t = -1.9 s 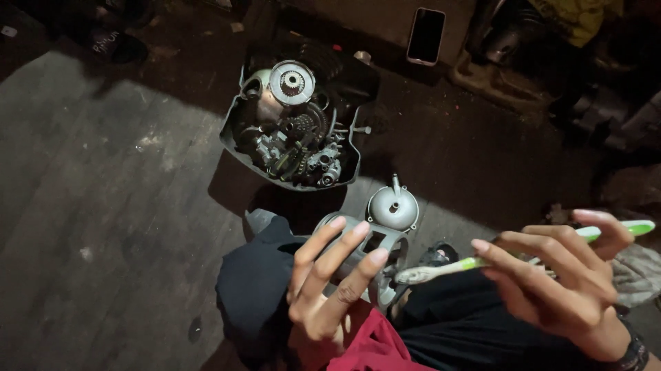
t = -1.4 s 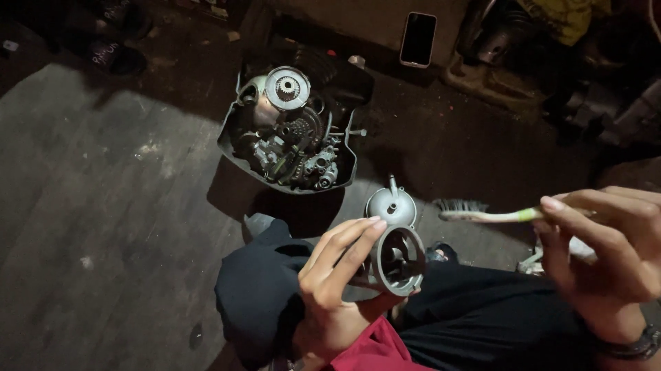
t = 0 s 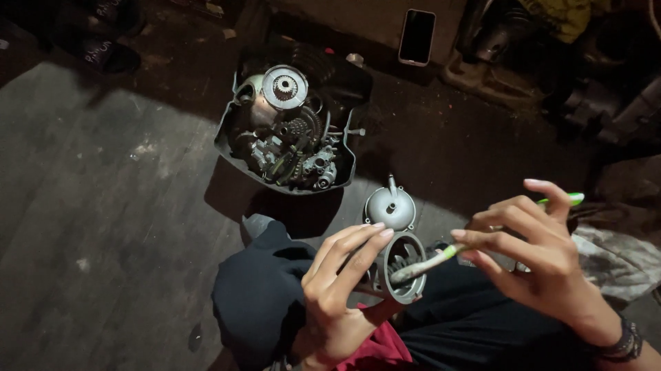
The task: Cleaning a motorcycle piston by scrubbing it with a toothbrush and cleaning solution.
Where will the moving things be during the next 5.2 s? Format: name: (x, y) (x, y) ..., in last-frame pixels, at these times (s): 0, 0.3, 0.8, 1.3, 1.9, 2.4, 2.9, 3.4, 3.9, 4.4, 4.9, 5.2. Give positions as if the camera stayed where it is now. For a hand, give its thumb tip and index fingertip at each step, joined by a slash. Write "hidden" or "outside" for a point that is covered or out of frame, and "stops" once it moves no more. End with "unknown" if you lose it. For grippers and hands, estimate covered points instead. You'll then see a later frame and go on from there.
grey metal piston: (396, 267) (396, 271) (396, 278) (398, 281) (399, 275) (394, 269) (407, 274) (420, 278) (410, 276) (406, 281) (398, 272) (373, 262)
green and white toothbrush: (485, 236) (520, 211) (490, 234) (502, 231) (466, 269) (464, 255) (487, 242) (487, 247) (498, 229) (506, 223) (535, 196) (492, 254)
left hand: (418, 288)/(391, 233) (421, 293)/(393, 235) (425, 301)/(393, 241) (427, 309)/(392, 241) (423, 295)/(390, 245) (420, 285)/(387, 241) (395, 267)/(405, 246) (405, 277)/(422, 248) (435, 319)/(406, 238) (419, 308)/(407, 242) (409, 318)/(399, 235) (338, 240)/(388, 231)
right hand: (461, 255)/(456, 239) (490, 222)/(496, 209) (473, 253)/(471, 234) (478, 253)/(482, 231) (457, 284)/(454, 264) (458, 268)/(455, 249) (487, 265)/(470, 251) (451, 280)/(461, 261) (476, 257)/(479, 237) (485, 248)/(491, 235) (501, 214)/(514, 208) (458, 267)/(470, 255)

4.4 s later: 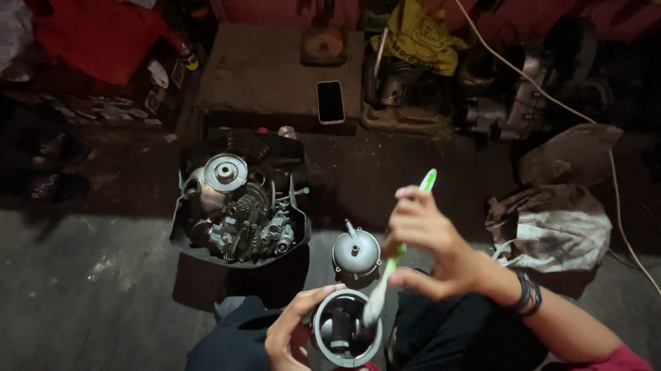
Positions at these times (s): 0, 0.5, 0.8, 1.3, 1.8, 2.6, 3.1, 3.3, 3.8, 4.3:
grey metal piston: (346, 328) (340, 322) (323, 319) (326, 324) (328, 332) (319, 338) (325, 341) (318, 341) (324, 343) (323, 343)
green and white toothbrush: (400, 250) (411, 222) (400, 280) (390, 317) (396, 299) (397, 342) (393, 289) (393, 338) (396, 292) (395, 332)
left hand: (365, 350)/(336, 291) (360, 364)/(334, 285) (283, 308)/(331, 283) (286, 309)/(340, 297) (283, 307)/(329, 285) (288, 321)/(338, 299) (288, 317)/(337, 293) (283, 318)/(332, 289) (288, 321)/(333, 291) (293, 328)/(334, 294)
right hand: (389, 277)/(393, 263) (392, 244)/(401, 236) (378, 301)/(383, 286) (376, 333)/(379, 330) (381, 312)/(390, 303) (382, 355)/(394, 351) (379, 297)/(393, 297) (376, 353)/(388, 349) (380, 303)/(392, 300) (375, 357)/(386, 347)

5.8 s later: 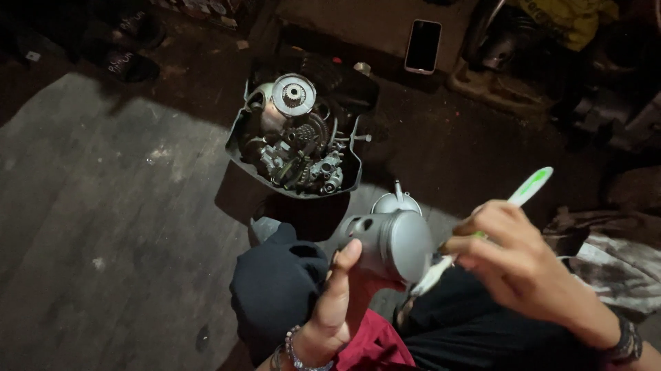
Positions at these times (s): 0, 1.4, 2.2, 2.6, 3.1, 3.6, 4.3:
grey metal piston: (387, 245) (404, 270) (417, 276) (418, 278) (420, 281) (417, 296) (416, 288)
green and white toothbrush: (481, 233) (487, 256) (492, 251) (507, 230) (497, 252) (537, 245) (504, 280)
left hand: (354, 246)/(391, 234) (416, 299)/(396, 236) (426, 296)/(414, 254) (435, 300)/(417, 257) (430, 302)/(417, 261) (431, 313)/(408, 263) (424, 295)/(420, 277)
right hand: (460, 261)/(449, 252) (461, 294)/(457, 279) (462, 285)/(468, 277) (467, 264)/(470, 247) (460, 285)/(461, 270) (516, 246)/(518, 233) (470, 287)/(473, 277)

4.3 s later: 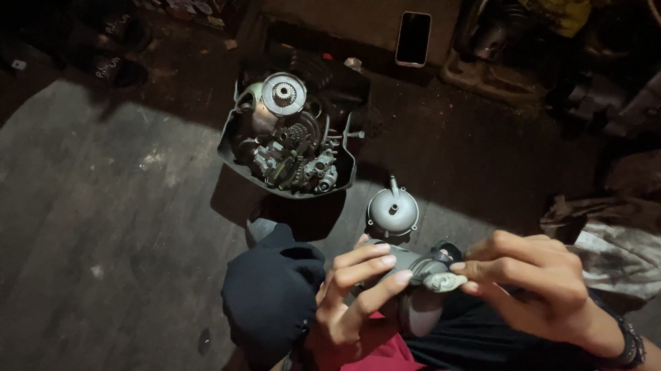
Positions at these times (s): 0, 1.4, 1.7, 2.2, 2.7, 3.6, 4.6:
grey metal piston: (406, 289) (410, 274) (433, 236) (425, 277) (416, 253) (433, 255) (422, 257)
green and white toothbrush: (494, 276) (468, 255) (497, 232) (483, 261) (478, 246) (501, 242) (487, 242)
left hand: (414, 295)/(408, 277) (425, 334)/(375, 222) (401, 257)/(399, 236) (403, 259)/(389, 225) (414, 261)/(414, 251) (327, 241)/(322, 198) (398, 308)/(381, 241)
right hand: (461, 284)/(463, 274) (436, 314)/(418, 237) (459, 279)/(439, 210) (465, 317)/(429, 237) (443, 293)/(425, 218) (466, 296)/(439, 216) (453, 294)/(431, 217)

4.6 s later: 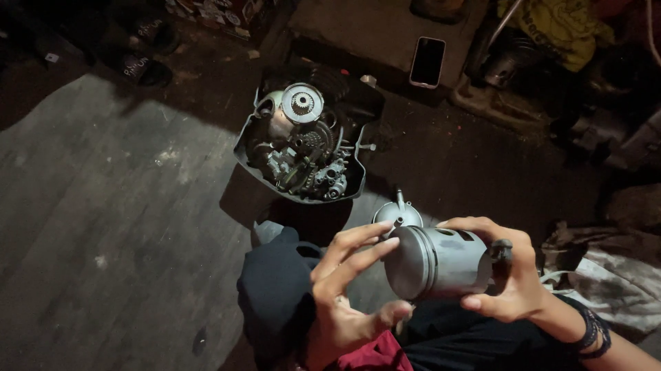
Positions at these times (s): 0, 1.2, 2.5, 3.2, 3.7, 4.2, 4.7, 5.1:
grey metal piston: (436, 264) (433, 278) (429, 288) (422, 293) (415, 289) (415, 281) (416, 281) (429, 298)
green and white toothbrush: (500, 256) (484, 252) (512, 233) (480, 249) (485, 246) (509, 244) (530, 249) (553, 225)
left hand: (414, 308)/(399, 245) (418, 324)/(399, 254) (435, 329)/(433, 240) (441, 344)/(440, 259) (439, 330)/(430, 253) (433, 313)/(423, 242) (441, 313)/(417, 238) (419, 351)/(412, 252)
right hand: (463, 304)/(445, 228) (470, 302)/(431, 246) (501, 267)/(477, 247) (462, 337)/(455, 243) (450, 336)/(471, 275) (438, 330)/(475, 283) (441, 316)/(488, 287) (521, 273)/(529, 218)

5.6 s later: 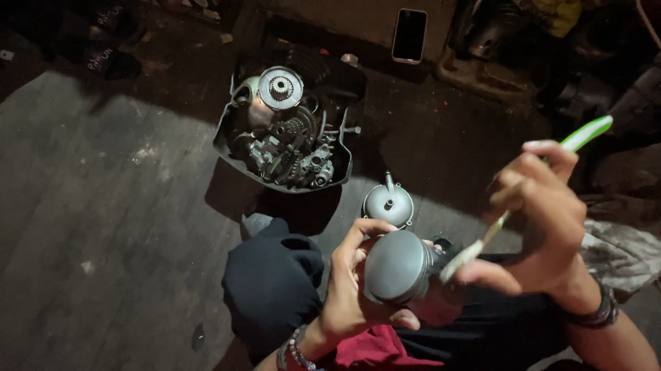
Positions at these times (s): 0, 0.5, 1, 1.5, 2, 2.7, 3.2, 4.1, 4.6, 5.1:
grey metal piston: (409, 275) (402, 264) (405, 267) (415, 280) (419, 299) (404, 266) (398, 260) (368, 252) (370, 254) (378, 255)
green and white toothbrush: (519, 201) (540, 207) (511, 223) (495, 202) (476, 231) (488, 198) (519, 197) (454, 226) (455, 243) (478, 236)
left hand: (418, 331)/(395, 230) (428, 316)/(386, 224) (429, 307)/(391, 228) (422, 332)/(404, 234) (413, 351)/(412, 253) (421, 320)/(389, 225) (424, 297)/(380, 221) (324, 226)/(378, 208) (326, 219)/(383, 201) (347, 227)/(399, 214)
right hand: (447, 272)/(489, 228) (448, 271)/(498, 242) (423, 307)/(468, 268) (463, 260)/(478, 164) (471, 319)/(444, 191) (439, 278)/(474, 224) (438, 269)/(485, 223) (439, 238)/(437, 224) (430, 265)/(441, 260) (453, 250)/(463, 242)

